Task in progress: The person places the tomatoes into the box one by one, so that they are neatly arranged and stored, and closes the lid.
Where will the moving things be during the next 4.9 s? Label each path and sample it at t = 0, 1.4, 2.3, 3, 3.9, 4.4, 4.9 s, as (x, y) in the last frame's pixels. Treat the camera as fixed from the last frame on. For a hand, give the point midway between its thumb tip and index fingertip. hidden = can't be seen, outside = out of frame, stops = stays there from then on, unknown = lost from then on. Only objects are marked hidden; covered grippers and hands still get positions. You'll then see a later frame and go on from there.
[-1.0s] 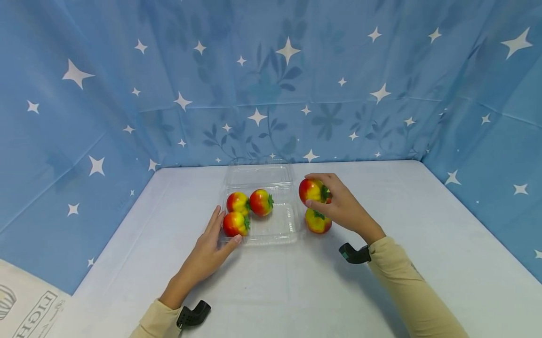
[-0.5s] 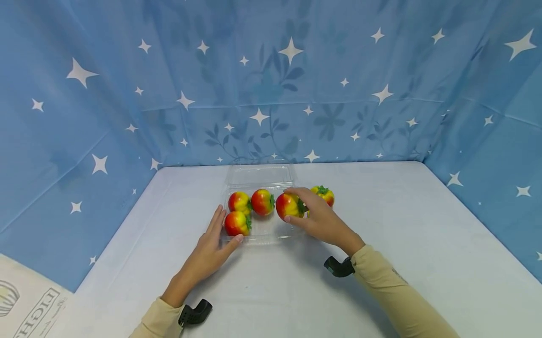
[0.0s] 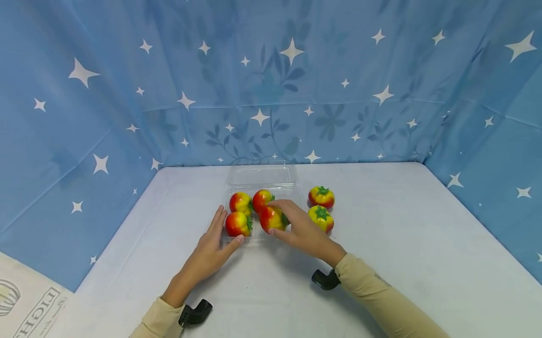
red and yellow tomato: (273, 219) (261, 224) stops
right hand: (271, 220) (261, 222) (266, 218) (287, 194) (325, 181) (328, 187) (324, 194)

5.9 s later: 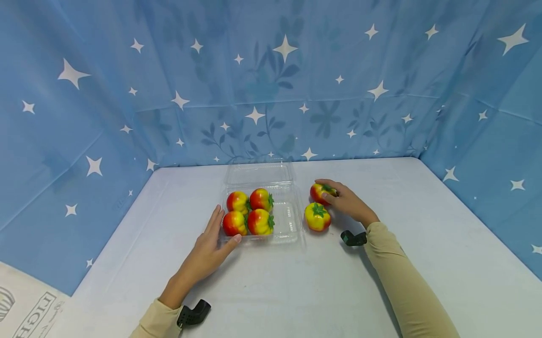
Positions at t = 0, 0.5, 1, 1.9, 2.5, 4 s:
red and yellow tomato: (323, 193) (328, 195) (332, 188) (301, 186) (286, 197) (282, 200)
right hand: (323, 189) (326, 190) (332, 183) (306, 181) (287, 195) (284, 201)

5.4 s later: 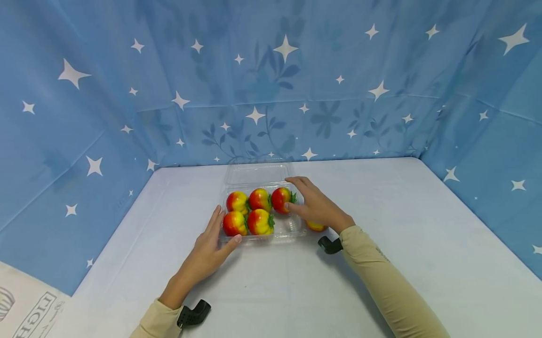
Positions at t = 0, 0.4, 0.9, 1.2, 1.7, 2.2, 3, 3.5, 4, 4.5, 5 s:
red and yellow tomato: (317, 224) (317, 224) (317, 224) (317, 224) (317, 217) (319, 218) (317, 196) (306, 191) (293, 199) (287, 211) (287, 216)
right hand: (289, 193) (296, 190) (306, 189) (310, 195) (311, 209) (311, 213) (312, 191) (306, 185) (294, 195) (289, 210) (287, 215)

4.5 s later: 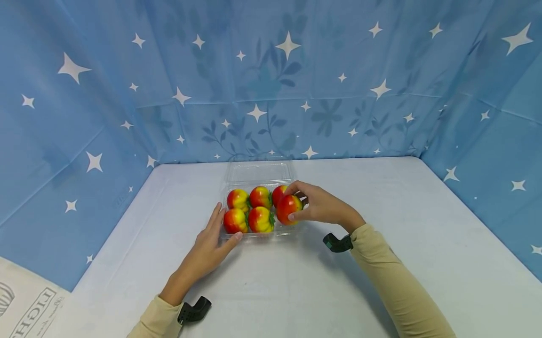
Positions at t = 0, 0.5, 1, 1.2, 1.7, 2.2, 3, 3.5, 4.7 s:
red and yellow tomato: (289, 209) (288, 214) (287, 217) stops
right hand: (290, 208) (288, 213) (286, 220) (286, 221) (290, 208) (305, 184) (303, 184) (300, 185) (304, 183)

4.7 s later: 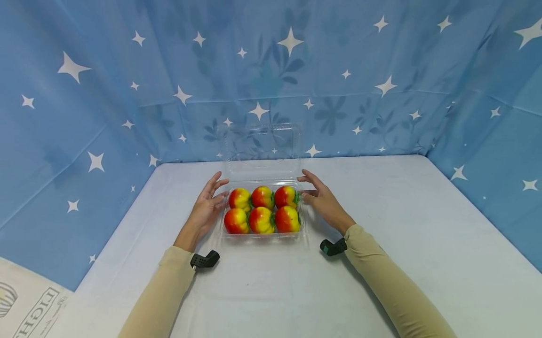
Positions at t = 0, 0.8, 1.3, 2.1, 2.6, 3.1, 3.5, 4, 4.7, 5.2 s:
clear plastic box with hinged lid: (262, 192) (262, 202) (262, 207) stops
left hand: (226, 184) (228, 189) (226, 193) (225, 196) (224, 212) (223, 220) stops

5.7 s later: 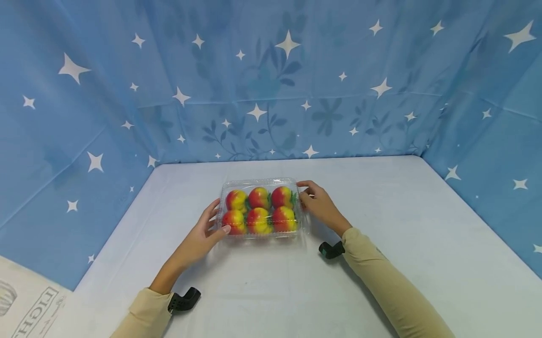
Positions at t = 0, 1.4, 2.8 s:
right hand: (303, 189) (305, 217) (305, 216)

